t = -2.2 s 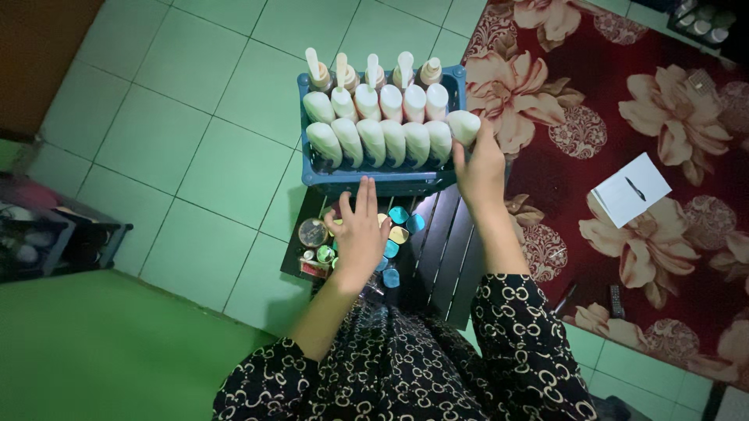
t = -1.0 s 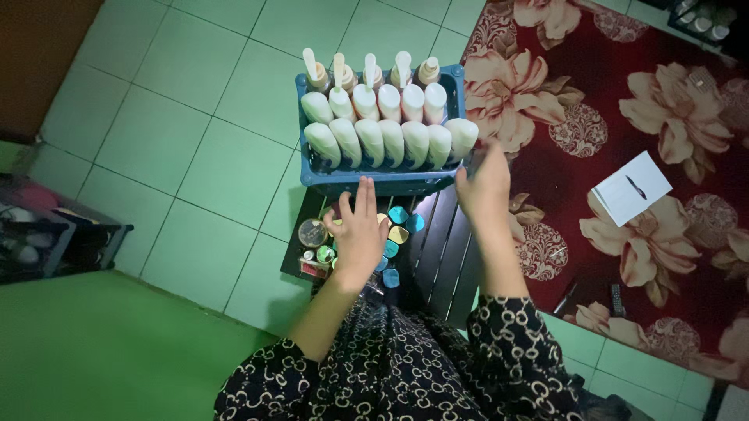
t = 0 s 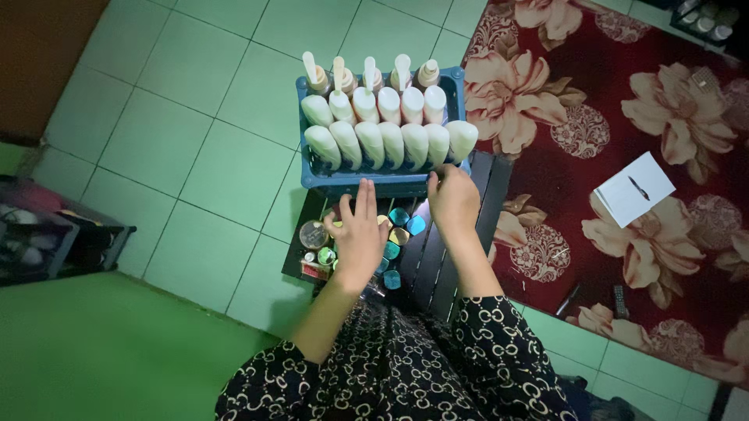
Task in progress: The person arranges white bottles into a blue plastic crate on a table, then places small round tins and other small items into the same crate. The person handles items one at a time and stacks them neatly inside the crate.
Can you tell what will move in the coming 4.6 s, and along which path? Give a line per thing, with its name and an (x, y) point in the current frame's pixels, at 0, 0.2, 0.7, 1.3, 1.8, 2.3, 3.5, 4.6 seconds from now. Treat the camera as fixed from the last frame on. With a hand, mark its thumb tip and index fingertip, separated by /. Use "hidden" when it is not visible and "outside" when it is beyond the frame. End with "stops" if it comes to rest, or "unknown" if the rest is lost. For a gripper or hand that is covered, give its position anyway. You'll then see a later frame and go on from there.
left hand: (385, 224)/(366, 183) (385, 223)/(366, 183) (385, 224)/(366, 183) (386, 225)/(365, 183) (385, 226)/(366, 186) (353, 169)/(300, 132) (345, 170)/(304, 125) (349, 170)/(302, 126)
right hand: (431, 174)/(437, 172) (431, 173)/(437, 170) (422, 183)/(427, 174) (414, 184)/(423, 169) (389, 197)/(391, 180) (383, 160)/(378, 136) (346, 144)/(344, 120) (366, 147)/(365, 125)

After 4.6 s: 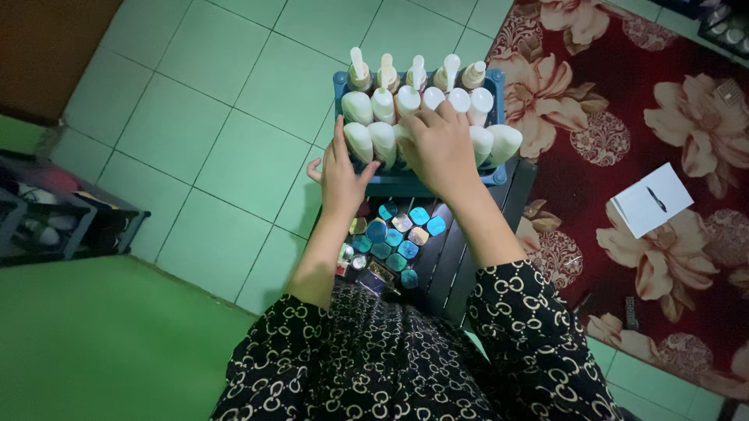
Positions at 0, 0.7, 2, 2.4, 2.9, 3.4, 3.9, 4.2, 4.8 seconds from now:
left hand: (379, 167)/(337, 120) (374, 179)/(332, 138) stops
right hand: (404, 145)/(405, 122) (433, 147)/(438, 122) (441, 160)/(430, 123) (444, 159)/(433, 123) (461, 148)/(455, 122) (459, 150)/(459, 125) (483, 154)/(479, 126) (486, 150)/(481, 128) (494, 157)/(489, 126)

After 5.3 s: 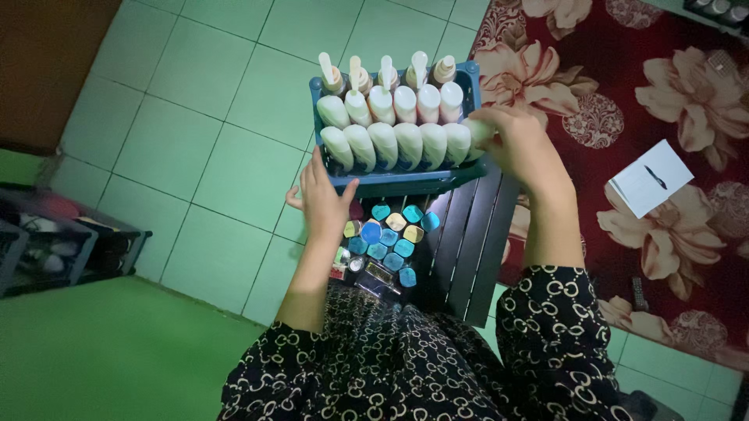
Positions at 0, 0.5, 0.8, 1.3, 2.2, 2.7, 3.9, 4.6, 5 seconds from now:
left hand: (357, 184)/(315, 149) (357, 186)/(314, 150) (360, 179)/(311, 138) (352, 166)/(316, 132) (349, 169)/(314, 132) (344, 176)/(314, 132) (354, 184)/(310, 138) (355, 189)/(309, 144) (355, 189)/(308, 145)
right hand: (486, 147)/(473, 116) (483, 150)/(478, 110) (430, 149)/(426, 119) (380, 155)/(368, 129) (374, 163)/(362, 130) (357, 152)/(346, 131) (390, 161)/(373, 131) (400, 159)/(381, 128) (406, 151)/(394, 133)

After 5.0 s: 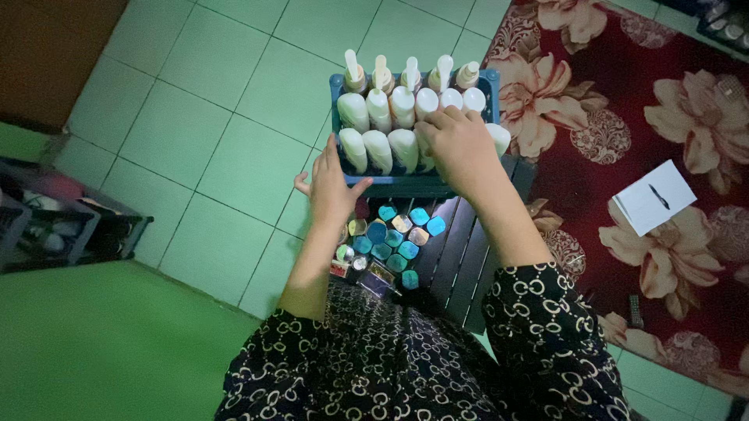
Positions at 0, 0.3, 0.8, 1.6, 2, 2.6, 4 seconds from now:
left hand: (372, 184)/(331, 135) (373, 183)/(332, 135) (373, 183)/(330, 136) (373, 184)/(331, 137) (372, 190)/(328, 146) (380, 197)/(344, 159) (380, 193)/(348, 173)
right hand: (430, 148)/(420, 129) (431, 147)/(422, 136) (446, 153)/(434, 126) (484, 147)/(484, 116) (537, 151)/(543, 135) (478, 188)/(500, 157) (448, 198)/(468, 183)

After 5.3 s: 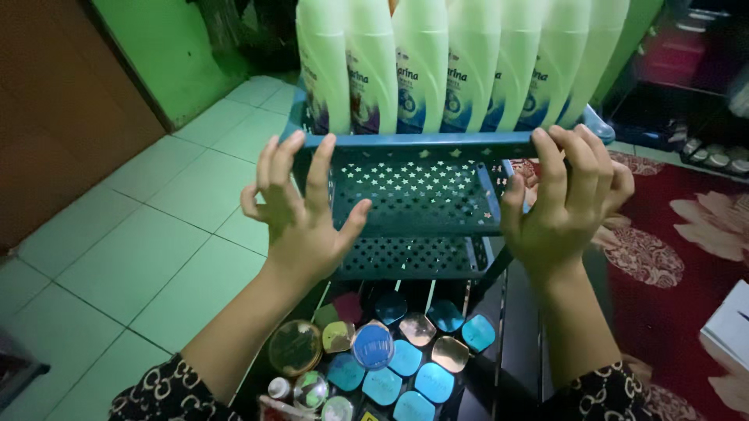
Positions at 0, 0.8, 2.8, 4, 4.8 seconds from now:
blue plastic tiered crate: (427, 175) (425, 191) (419, 319) (417, 369) (417, 369)
teal-lidded jar: (477, 333) (477, 333) (477, 333) (493, 378) hidden
teal-lidded jar: (445, 316) (445, 316) (445, 316) (445, 316) (484, 356)
left hand: (369, 201)/(327, 139) (376, 198)/(334, 136) (385, 279)/(343, 227) outside/(398, 407) outside/(404, 413)
right hand: (519, 171)/(541, 134) (549, 176)/(549, 139) (586, 285)/(580, 277) (490, 400)/(491, 360) (474, 355)/(478, 331)

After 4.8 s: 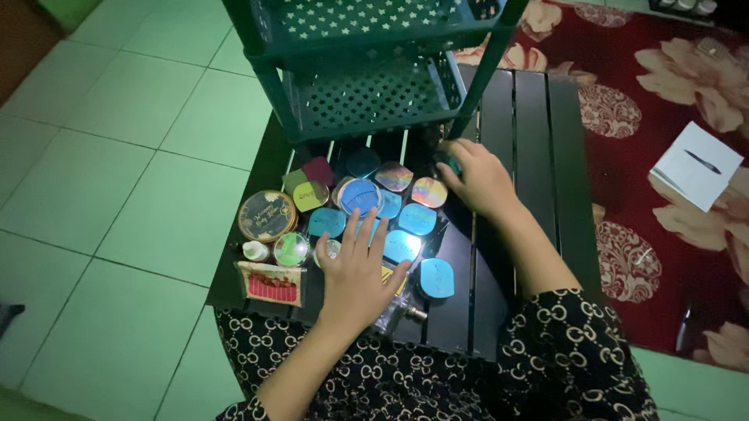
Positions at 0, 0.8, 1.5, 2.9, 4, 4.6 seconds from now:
teal-lidded jar: (449, 164) (495, 187) stops
teal-lidded jar: (437, 277) (437, 277) (501, 238) (511, 231) stops
teal-lidded jar: (417, 219) (417, 219) (417, 219) (417, 227) (550, 250) (553, 252)
Bravas glass perfume bottle: (389, 302) (389, 302) (389, 302) (397, 303) (427, 284) (401, 290)
left hand: (406, 262)/(382, 220) (414, 278)/(396, 234) (432, 278)/(399, 233) (401, 301)/(392, 266) (440, 285)/(426, 247) (423, 306)/(392, 255)
right hand: (440, 169)/(442, 147) (442, 285)/(459, 234) (491, 265)/(508, 222) (412, 256)/(428, 209) (532, 266)/(569, 239) (374, 227)/(387, 179)

